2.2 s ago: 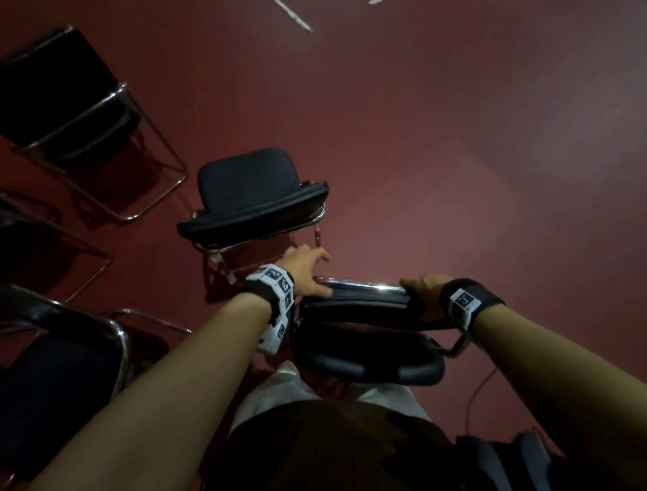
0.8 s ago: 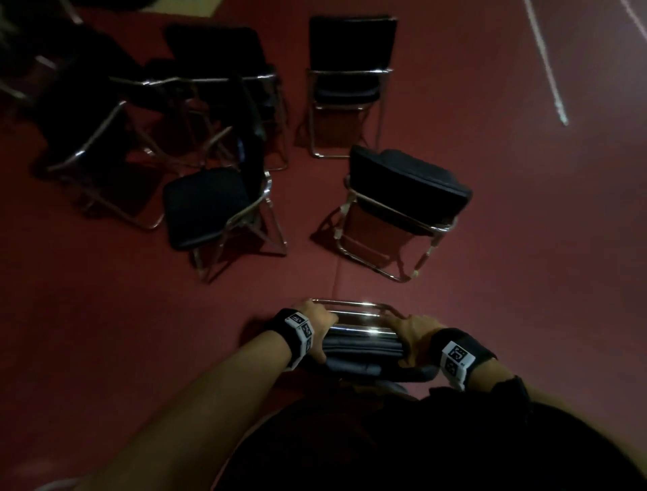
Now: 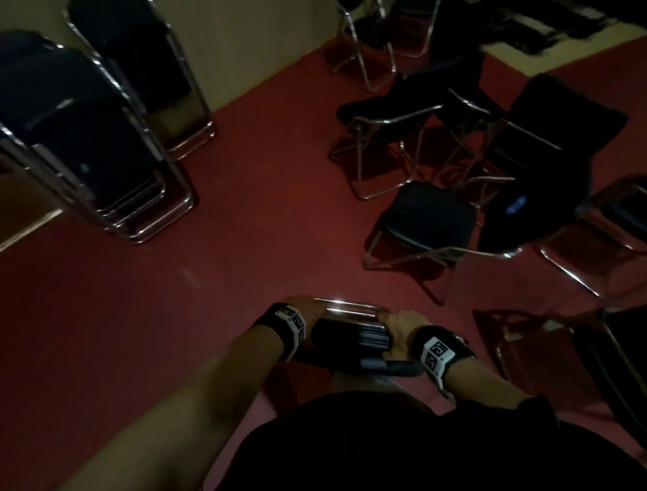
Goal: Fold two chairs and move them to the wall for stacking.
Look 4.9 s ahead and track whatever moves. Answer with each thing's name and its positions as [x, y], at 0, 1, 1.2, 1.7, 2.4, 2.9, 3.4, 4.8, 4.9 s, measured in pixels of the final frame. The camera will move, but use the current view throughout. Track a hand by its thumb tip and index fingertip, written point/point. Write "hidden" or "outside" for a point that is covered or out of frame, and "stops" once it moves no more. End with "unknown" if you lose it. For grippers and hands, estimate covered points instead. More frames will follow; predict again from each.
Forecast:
black folding chair with chrome frame: [352, 339] [285, 215] [260, 195] [245, 133] [205, 84] [165, 64] [162, 46] [139, 17] [132, 14]
left hand: [312, 346]/[325, 313] [266, 204]/[257, 214] [240, 192]/[232, 198] [227, 125]/[227, 130] [188, 83]/[188, 91] [151, 68]/[153, 74] [145, 45]/[146, 53] [118, 36]/[116, 40] [112, 29]/[112, 35]
right hand: [383, 354]/[375, 324] [309, 210]/[307, 202] [284, 202]/[286, 191] [269, 129]/[268, 127] [224, 77]/[224, 76] [181, 54]/[179, 53] [179, 40]/[175, 42] [141, 24]/[132, 22] [132, 18]/[124, 16]

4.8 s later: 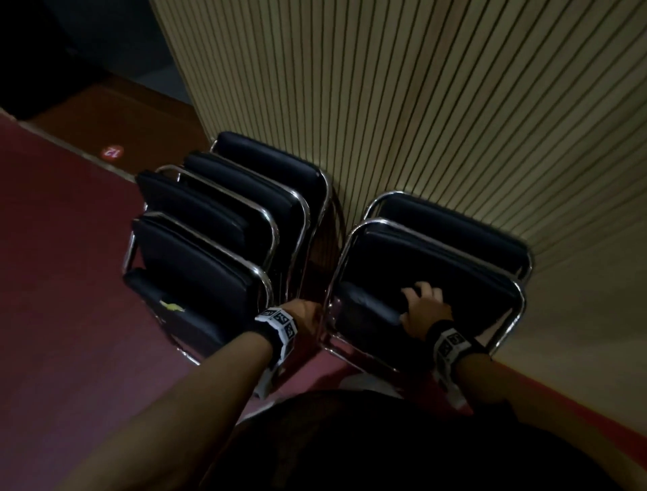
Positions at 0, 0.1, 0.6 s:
black folding chair with chrome frame: [420, 299] [423, 281] [432, 262]
left hand: [316, 325]/[319, 313] [327, 306]/[329, 299] [345, 309]/[338, 310]
right hand: [402, 312]/[405, 287] [408, 288]/[413, 265] [368, 285]/[364, 280]

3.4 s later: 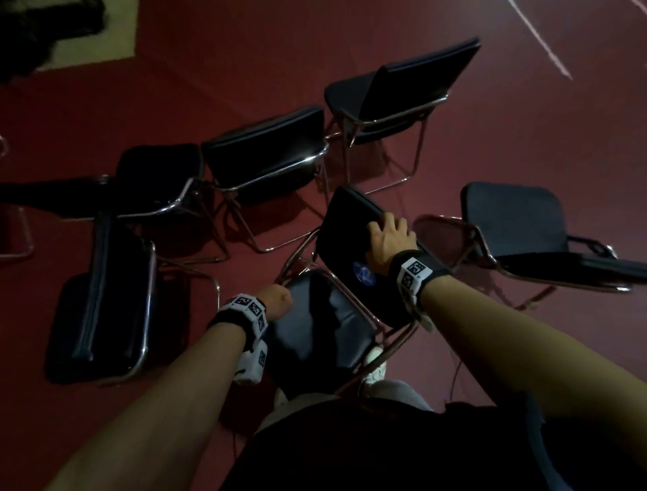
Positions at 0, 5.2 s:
black folding chair with blue sticker: [344, 294] [344, 334]
left hand: [286, 299]/[284, 309] [297, 379]/[285, 391]
right hand: [368, 254]/[374, 231] [325, 359]/[309, 319]

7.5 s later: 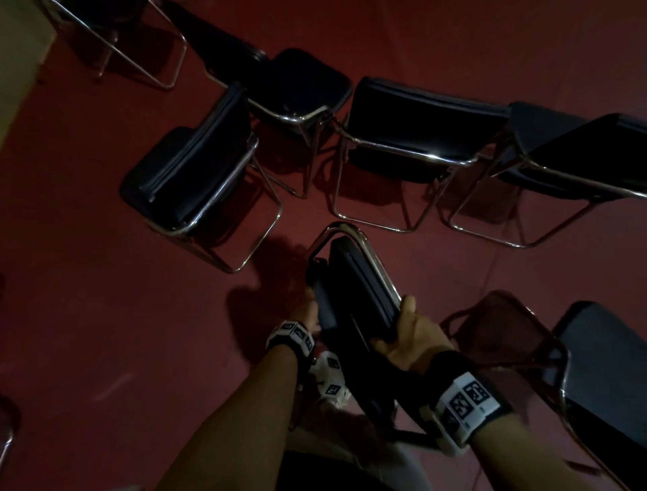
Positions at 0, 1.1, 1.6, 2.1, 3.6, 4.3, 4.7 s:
black folding chair with blue sticker: [356, 319] [372, 323] [352, 350] [289, 401] outside outside outside
left hand: [311, 300]/[318, 315] [344, 270]/[382, 236] [337, 311]/[354, 294] [250, 386]/[261, 365] outside outside outside
right hand: [371, 338]/[401, 313] [392, 335]/[426, 269] [381, 363]/[385, 311] [324, 407]/[309, 352] outside outside outside

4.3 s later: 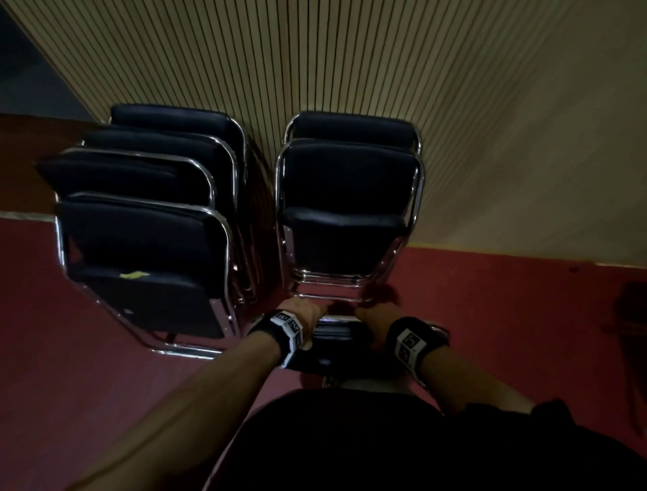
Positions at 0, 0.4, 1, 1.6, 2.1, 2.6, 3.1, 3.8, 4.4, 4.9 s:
black folding chair with blue sticker: [344, 346] [374, 274] [379, 248] [373, 226] [359, 182] [354, 168] [352, 187] [377, 210] [374, 212] [356, 228]
left hand: [305, 341]/[321, 316] [336, 279]/[350, 258] [332, 248]/[344, 232] [335, 224]/[332, 203] [340, 199]/[337, 160] [338, 191]/[343, 155] [331, 192]/[336, 167] [346, 194]/[343, 173] [343, 196]/[342, 184] [329, 206]/[328, 202]
right hand: [367, 342]/[361, 320] [388, 283]/[380, 266] [385, 256]/[380, 233] [381, 228]/[371, 201] [363, 198]/[373, 163] [361, 190]/[372, 152] [361, 199]/[367, 172] [399, 266]/[406, 251] [371, 265]/[363, 250] [350, 271]/[344, 267]

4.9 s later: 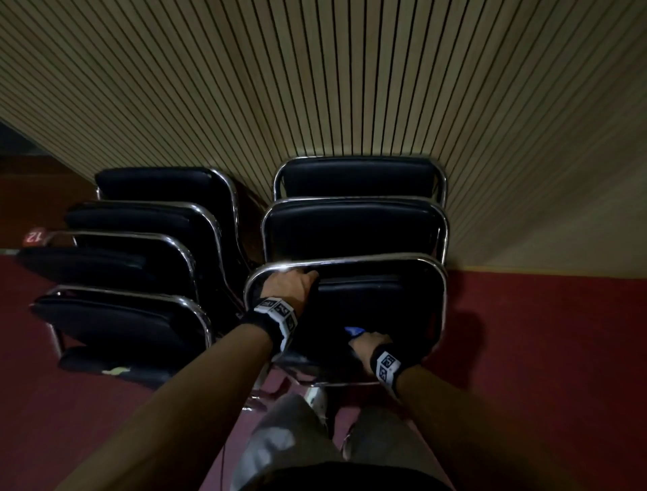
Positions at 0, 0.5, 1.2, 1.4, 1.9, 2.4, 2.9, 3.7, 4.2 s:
black folding chair with blue sticker: [349, 316] [357, 303] [351, 301] [353, 303] [345, 295] [370, 295] stops
left hand: [313, 288]/[314, 280] [308, 265]/[312, 244] [289, 272]/[292, 237] [300, 282]/[296, 242] [308, 294]/[306, 291] [366, 370]/[364, 361] outside unknown
right hand: [353, 348]/[349, 338] [359, 337]/[354, 311] [354, 338]/[346, 302] [351, 341]/[354, 304] [361, 327]/[361, 301] [438, 410]/[445, 402] outside unknown

